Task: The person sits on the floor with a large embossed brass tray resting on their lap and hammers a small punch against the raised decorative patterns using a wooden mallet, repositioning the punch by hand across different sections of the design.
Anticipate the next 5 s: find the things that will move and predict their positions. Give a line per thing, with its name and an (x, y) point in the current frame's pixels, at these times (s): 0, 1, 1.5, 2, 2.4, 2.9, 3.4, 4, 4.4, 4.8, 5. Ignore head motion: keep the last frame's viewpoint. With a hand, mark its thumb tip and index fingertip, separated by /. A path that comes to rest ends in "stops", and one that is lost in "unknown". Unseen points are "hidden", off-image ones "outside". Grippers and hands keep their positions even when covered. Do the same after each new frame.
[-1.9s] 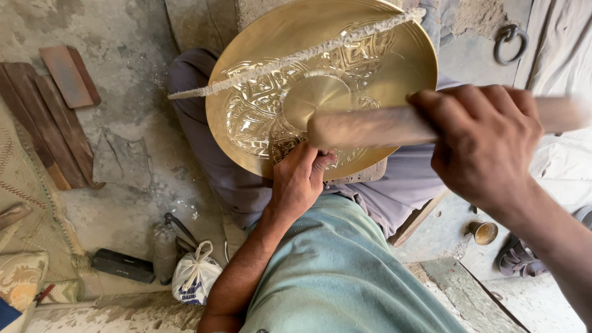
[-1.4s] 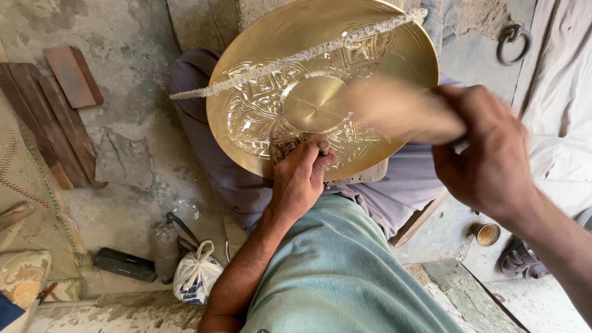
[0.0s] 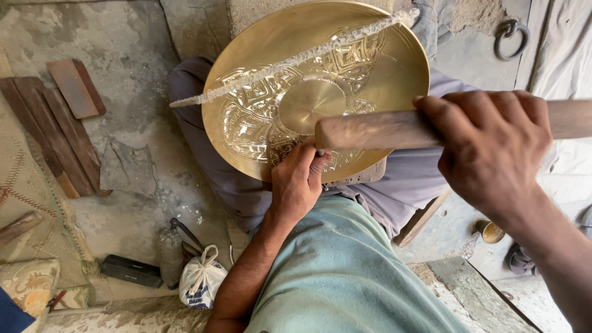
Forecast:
wooden mallet stick: (458, 125) (457, 138) (449, 138) (417, 130) (419, 134) (442, 147) (447, 140) (431, 102) (411, 126) (452, 134) (438, 133)
right hand: (447, 121)/(438, 96) (448, 132)/(433, 109) (457, 144)/(443, 107) (439, 133)/(427, 100) (434, 138)/(417, 110) (437, 137)/(420, 116) (430, 132)/(423, 108) (423, 136)/(420, 110) (433, 136)/(418, 102) (427, 129)/(417, 104) (431, 136)/(404, 109)

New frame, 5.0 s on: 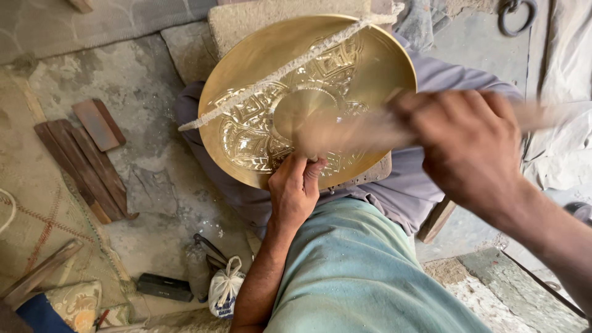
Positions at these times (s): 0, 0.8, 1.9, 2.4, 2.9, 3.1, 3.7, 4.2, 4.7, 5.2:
wooden mallet stick: (435, 127) (446, 128) (403, 141) (415, 156) (456, 134) (437, 137) (442, 133) (404, 118) (421, 89) (427, 98)
right hand: (429, 130)/(396, 106) (420, 132)/(404, 104) (426, 146)/(412, 121) (429, 158)/(411, 131) (439, 131)/(413, 107) (430, 140)/(408, 113) (420, 133)/(404, 106) (420, 137)/(404, 106) (411, 130)/(415, 101) (424, 125)/(394, 107)

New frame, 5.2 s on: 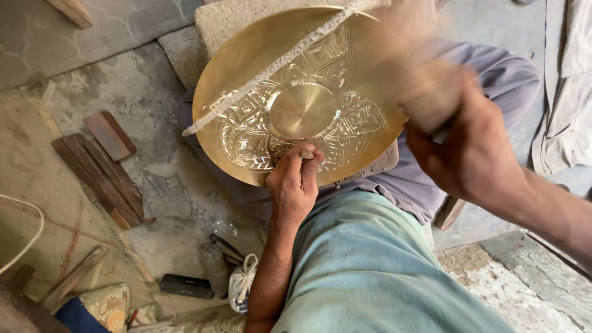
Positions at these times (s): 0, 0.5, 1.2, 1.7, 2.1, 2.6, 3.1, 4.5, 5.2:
wooden mallet stick: (427, 79) (429, 80) (408, 111) (396, 117) (447, 121) (414, 124) (447, 138) (432, 122) (393, 116)
right hand: (426, 108)/(391, 92) (425, 112)/(393, 92) (422, 122)/(404, 91) (417, 121)/(404, 90) (417, 124)/(392, 98) (426, 125)/(396, 99) (424, 132)/(409, 107) (430, 120)/(403, 98) (430, 122)/(407, 93)

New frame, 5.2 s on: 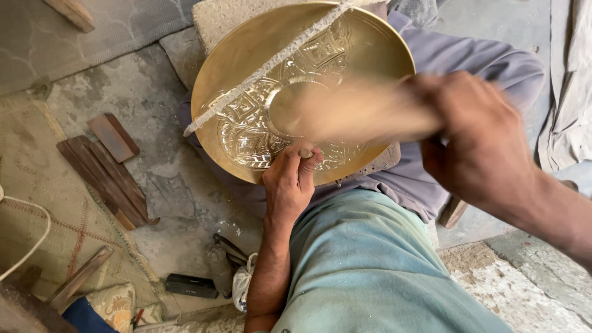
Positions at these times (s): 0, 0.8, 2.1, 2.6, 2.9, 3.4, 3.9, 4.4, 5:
wooden mallet stick: (393, 111) (435, 115) (417, 112) (431, 96) (439, 126) (413, 145) (453, 129) (512, 133) (507, 146)
small metal punch: (305, 153) hidden (309, 151) (310, 151) (302, 154) (288, 159) (274, 164) (241, 167) (251, 213)
left hand: (316, 153)/(309, 145) (319, 151)/(311, 142) (317, 152)/(312, 140) (318, 152)/(314, 140) (316, 152)/(314, 141) (313, 153)/(312, 142) (294, 161)/(290, 152) (272, 144)/(244, 143) (269, 210)/(256, 202)
right hand: (431, 116)/(407, 86) (416, 113)/(405, 89) (424, 123)/(415, 98) (423, 130)/(417, 99) (425, 118)/(407, 100) (435, 139)/(415, 114) (467, 136)/(474, 110) (469, 129)/(497, 111) (471, 148)/(495, 130)

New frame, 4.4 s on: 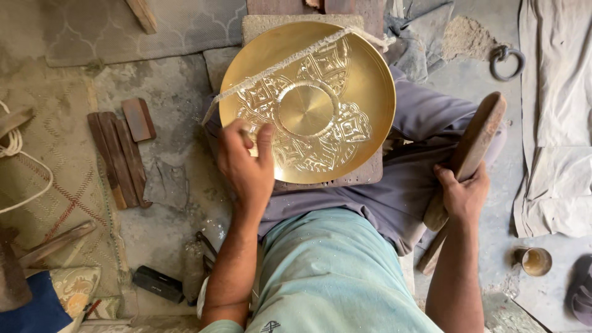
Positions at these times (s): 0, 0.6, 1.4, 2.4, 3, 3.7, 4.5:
wooden mallet stick: (465, 159) (463, 171) (441, 154) (431, 124) (445, 154) (442, 161) (435, 139)
small metal punch: (246, 140) (243, 188) (339, 142) (341, 139) (342, 140) stops
left hand: (275, 127)/(253, 122) (258, 187)/(249, 180) (342, 159)/(341, 139) stops
right hand: (432, 151)/(455, 141) (434, 168)/(455, 158) (437, 167)/(456, 140) (439, 145)/(442, 112) (437, 157)/(435, 127) (433, 162)/(431, 130) (431, 162)/(441, 126)

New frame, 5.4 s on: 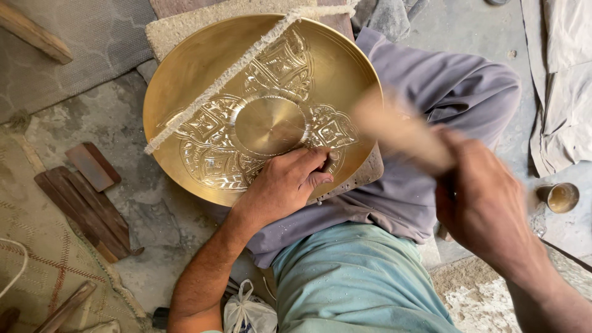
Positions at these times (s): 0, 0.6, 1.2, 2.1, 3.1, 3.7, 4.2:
wooden mallet stick: (435, 155) (450, 165) (455, 140) (435, 158) (454, 158) (418, 135) (437, 164)
small metal punch: (329, 159) (330, 160) (330, 161) (330, 164) (310, 157) stops
left hand: (331, 178)/(327, 157) (330, 179)/(326, 159) (329, 179)/(326, 158) (327, 179)/(325, 162) (320, 179)/(311, 156) stops
right hand: (444, 175)/(445, 132) (442, 178)/(449, 136) (429, 182)/(439, 143) (436, 178)/(438, 141) (447, 163)/(439, 122) (430, 165)/(424, 123) (432, 170)/(420, 130)

